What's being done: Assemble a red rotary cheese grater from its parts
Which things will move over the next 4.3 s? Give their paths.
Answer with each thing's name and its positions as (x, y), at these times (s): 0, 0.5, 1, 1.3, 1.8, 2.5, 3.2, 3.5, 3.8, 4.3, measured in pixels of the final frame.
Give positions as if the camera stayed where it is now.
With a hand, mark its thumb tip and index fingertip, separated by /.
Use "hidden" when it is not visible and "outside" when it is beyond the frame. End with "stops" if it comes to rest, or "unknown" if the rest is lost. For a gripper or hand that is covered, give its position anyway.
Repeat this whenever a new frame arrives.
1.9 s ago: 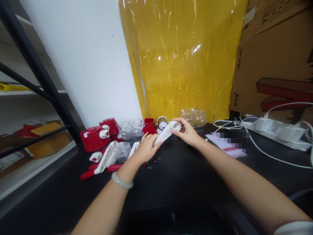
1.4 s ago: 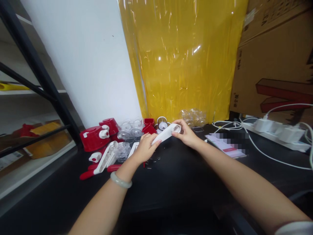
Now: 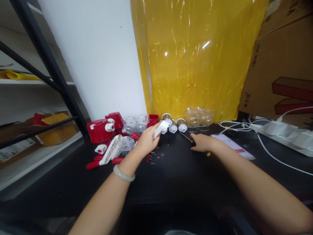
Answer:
white plastic crank handle: (160, 129) (163, 136) (160, 134) (159, 133) (160, 134) (146, 123) (152, 127) (154, 128) stops
black and yellow screwdriver: (194, 143) (198, 139) (198, 123) (188, 128) (181, 134) (195, 121) stops
small metal screw: hidden hidden hidden hidden (156, 152) (160, 131) stops
left hand: (159, 134)/(162, 124) (157, 143)/(161, 138) (155, 140)/(156, 136) (155, 139)/(155, 136) (156, 139)/(156, 136) (156, 126)/(150, 122) (160, 131)/(155, 125) (161, 132)/(156, 127) stops
right hand: (192, 148)/(191, 141) (200, 144)/(198, 138) (199, 115)/(206, 115) (193, 115)/(198, 119) (185, 122)/(190, 125) (205, 109)/(209, 115) (211, 106)/(214, 112) stops

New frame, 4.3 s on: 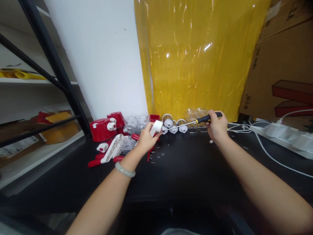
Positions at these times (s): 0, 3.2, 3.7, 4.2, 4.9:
white plastic crank handle: (155, 129) (157, 131) (158, 131) (147, 123) (146, 123)
small metal screw: (162, 131) hidden hidden (159, 120) (153, 118)
left hand: (161, 133)/(157, 128) (162, 137)/(160, 130) (163, 137)/(161, 131) (158, 126)/(150, 122) (156, 124)/(149, 121)

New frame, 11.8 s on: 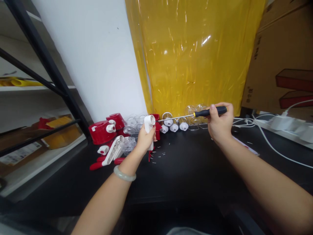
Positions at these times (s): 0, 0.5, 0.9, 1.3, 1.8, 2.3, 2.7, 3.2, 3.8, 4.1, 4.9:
white plastic crank handle: (149, 127) (150, 126) (151, 127) (154, 130) (154, 130) (154, 130) (155, 130) (155, 131) stops
black and yellow screwdriver: hidden hidden (194, 115) (195, 117) (195, 118) (192, 118) stops
left hand: (159, 126)/(154, 124) (160, 127)/(154, 125) (161, 128)/(155, 125) (162, 131)/(156, 127) (162, 132)/(157, 128) (162, 133)/(157, 128) (162, 133)/(157, 129) (162, 134)/(157, 130) (161, 134)/(156, 132) (162, 134)/(157, 132) (162, 130)/(158, 132)

